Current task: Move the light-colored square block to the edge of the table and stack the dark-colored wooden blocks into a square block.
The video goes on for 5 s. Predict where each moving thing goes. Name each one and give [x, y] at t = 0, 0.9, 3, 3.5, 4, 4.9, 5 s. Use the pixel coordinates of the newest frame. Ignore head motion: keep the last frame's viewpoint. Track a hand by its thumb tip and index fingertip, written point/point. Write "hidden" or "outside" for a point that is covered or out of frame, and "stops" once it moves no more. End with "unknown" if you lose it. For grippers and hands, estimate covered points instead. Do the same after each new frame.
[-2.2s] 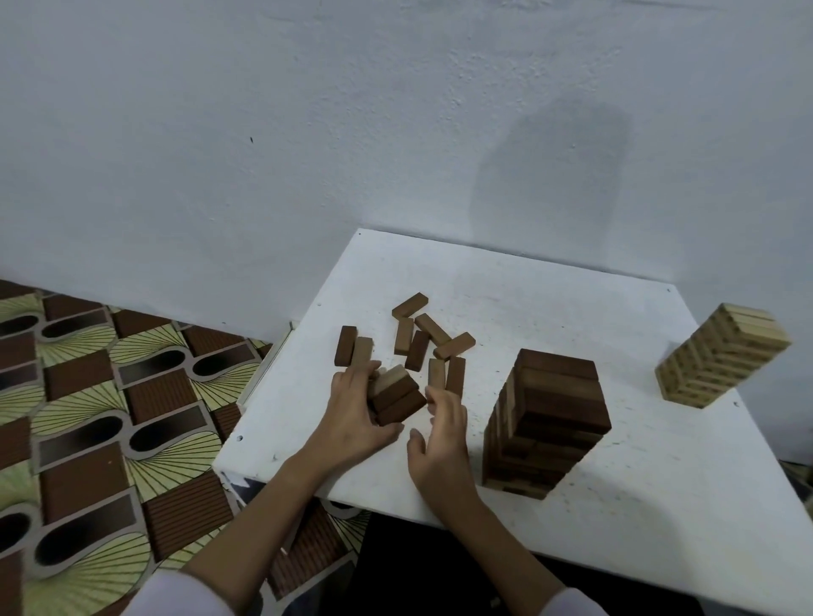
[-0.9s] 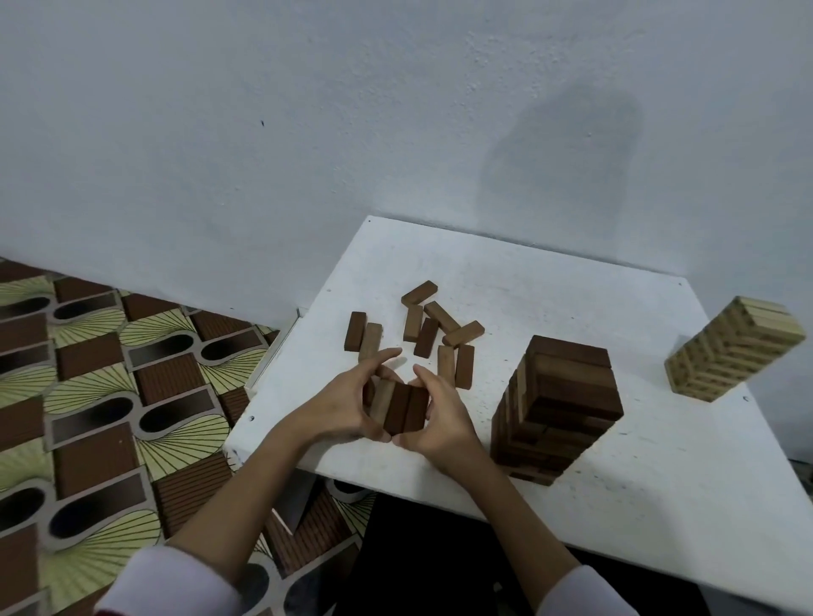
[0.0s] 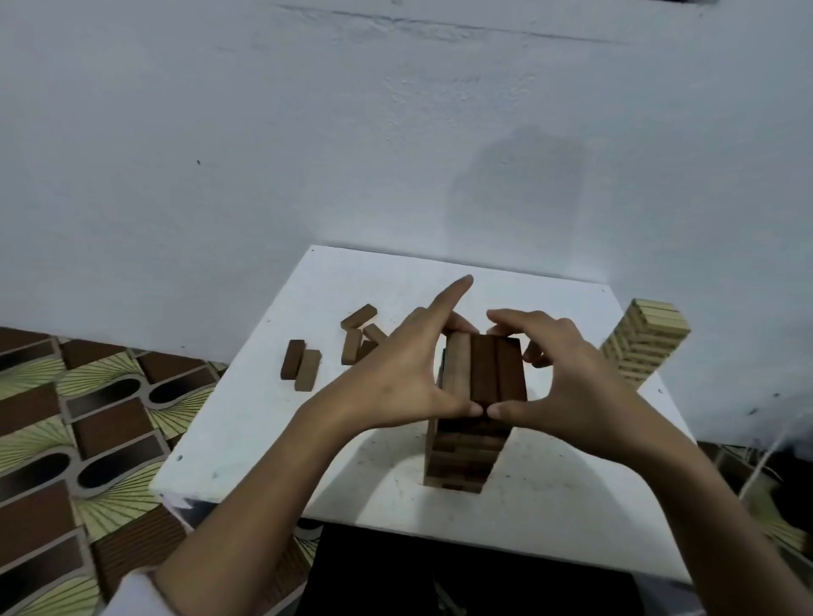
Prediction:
set of three wooden blocks, two tan and one brown: [301, 365] [301, 365] [301, 365] [301, 365] [303, 359] [341, 400] [338, 405]
right hand: [483, 409]/[480, 307] [487, 426]/[500, 317] unknown

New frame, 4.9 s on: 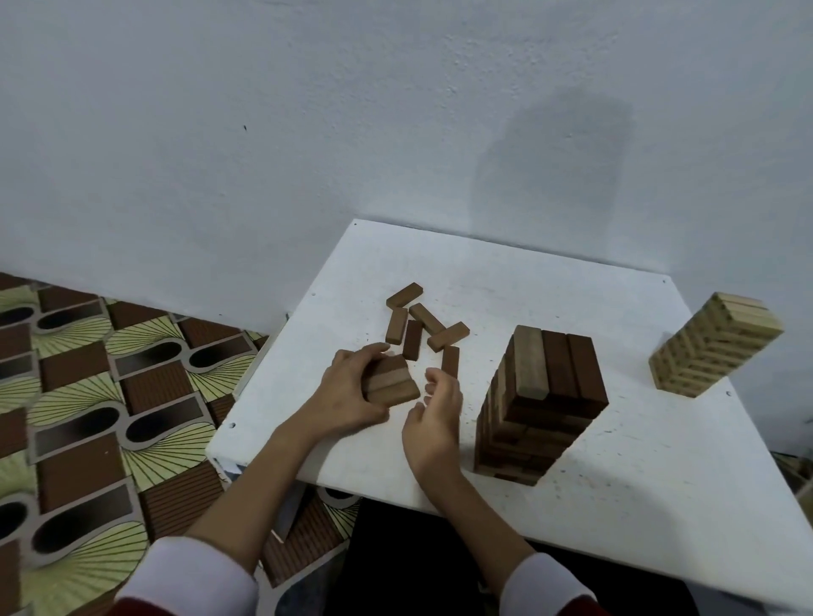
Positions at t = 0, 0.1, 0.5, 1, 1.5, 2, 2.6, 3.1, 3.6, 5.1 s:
set of three wooden blocks, two tan and one brown: [390, 380] [388, 384] [385, 385] [386, 386] [385, 386] [378, 336] [505, 275] [584, 345] [582, 355] [574, 358]
left hand: [385, 410]/[390, 345] [378, 415]/[394, 346] [384, 416]/[389, 341] [384, 414]/[385, 342] [384, 417]/[382, 344] [382, 368]/[373, 300] [500, 330]/[495, 199] [570, 390]/[581, 262] [580, 414]/[569, 277] [559, 403]/[543, 279]
right hand: [423, 409]/[424, 367] [417, 406]/[423, 368] [408, 410]/[416, 366] [408, 410]/[415, 370] [405, 412]/[413, 374] [404, 356]/[403, 324] [515, 316]/[533, 211] [590, 394]/[586, 296] [581, 400]/[586, 301] [566, 404]/[575, 305]

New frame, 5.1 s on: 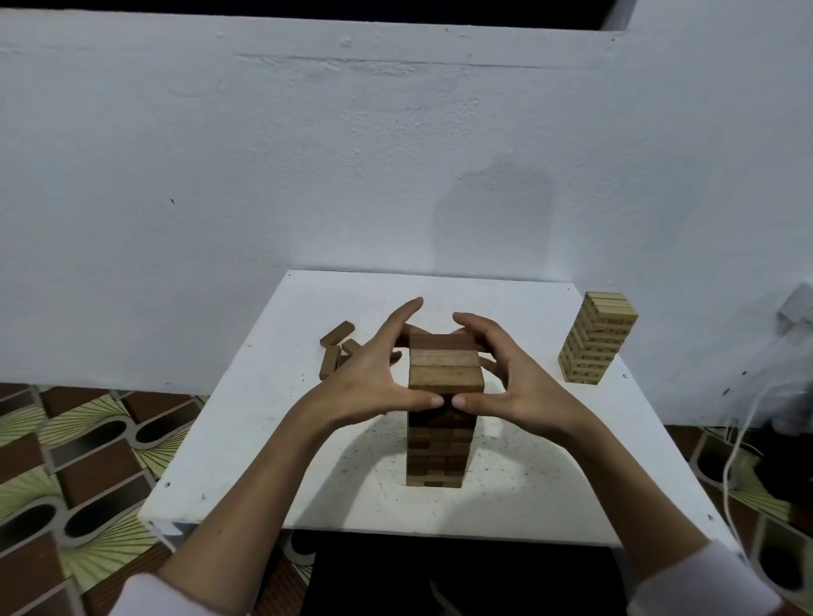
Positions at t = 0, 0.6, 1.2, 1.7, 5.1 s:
set of three wooden blocks, two tan and one brown: [445, 361] [446, 362] [445, 362] [445, 364] [426, 372]
set of three brown wooden blocks with dark middle: [332, 361] [332, 361] [332, 361] [332, 361] [328, 395]
right hand: [449, 401]/[451, 318] [444, 403]/[452, 316] [449, 400]/[462, 313] [498, 349]/[459, 325] [350, 418]/[360, 381]

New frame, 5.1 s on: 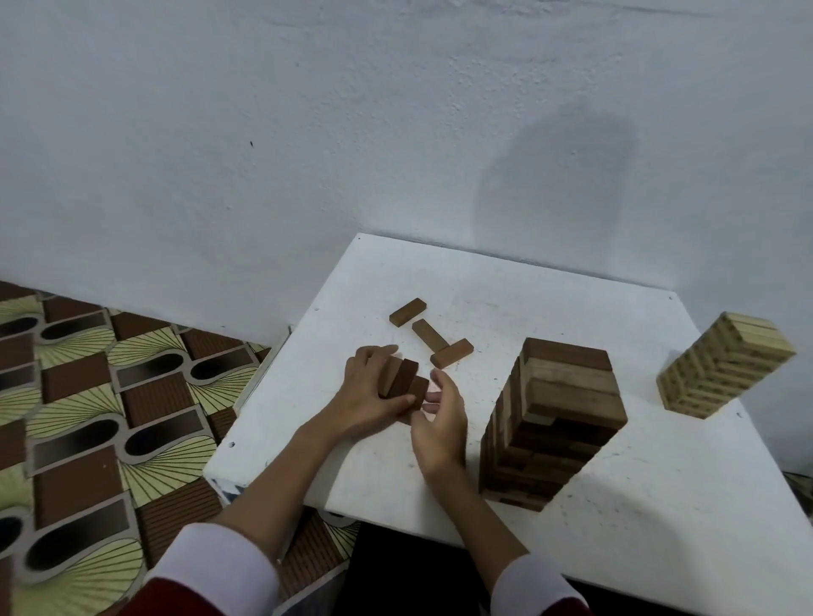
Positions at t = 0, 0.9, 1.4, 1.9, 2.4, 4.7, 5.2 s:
set of three brown wooden blocks with dark middle: [403, 381] [398, 399] [382, 366] [487, 284] [607, 377] hidden [581, 374]
left hand: [409, 397]/[396, 342] [386, 430]/[412, 355] [376, 401]/[392, 309] [480, 341]/[483, 184] [598, 422]/[618, 251] unknown
right hand: [420, 408]/[434, 369] [389, 424]/[416, 363] [388, 391]/[399, 322] [468, 329]/[499, 205] [595, 412]/[607, 302] unknown

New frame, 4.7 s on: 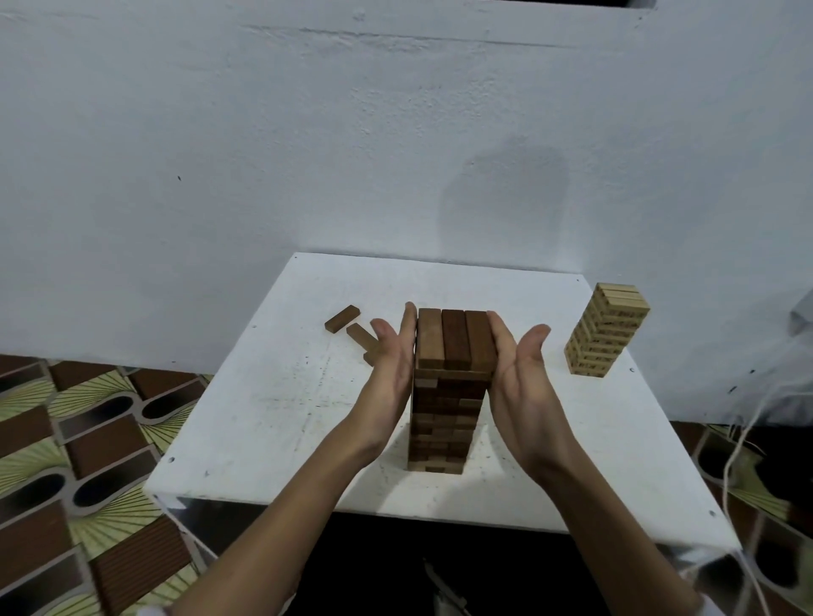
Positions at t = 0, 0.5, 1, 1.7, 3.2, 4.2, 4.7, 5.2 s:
set of three medium-brown wooden blocks: [363, 338] [363, 338] [363, 338] [363, 338] [344, 351] [349, 370] [342, 381] [334, 389]

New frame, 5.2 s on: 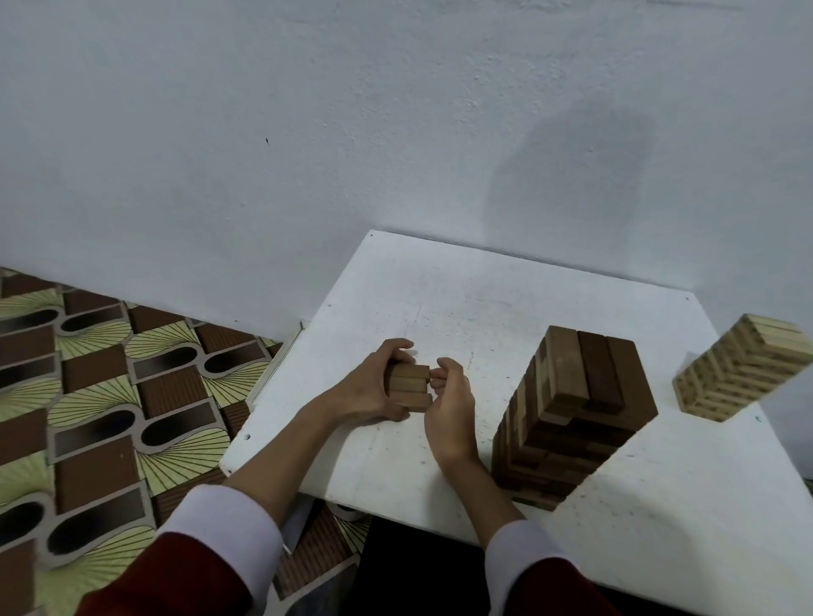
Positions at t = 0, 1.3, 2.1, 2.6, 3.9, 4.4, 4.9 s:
set of three medium-brown wooden blocks: [409, 386] [406, 384] [377, 302] [509, 230] [548, 341] [545, 335] [548, 330]
left hand: [405, 415]/[413, 348] [407, 412]/[406, 342] [385, 330]/[363, 255] [563, 280]/[544, 125] [594, 404]/[580, 270] unknown
right hand: [441, 394]/[437, 359] [443, 396]/[434, 360] [402, 325]/[397, 284] [574, 261]/[569, 147] [606, 410]/[620, 300] unknown

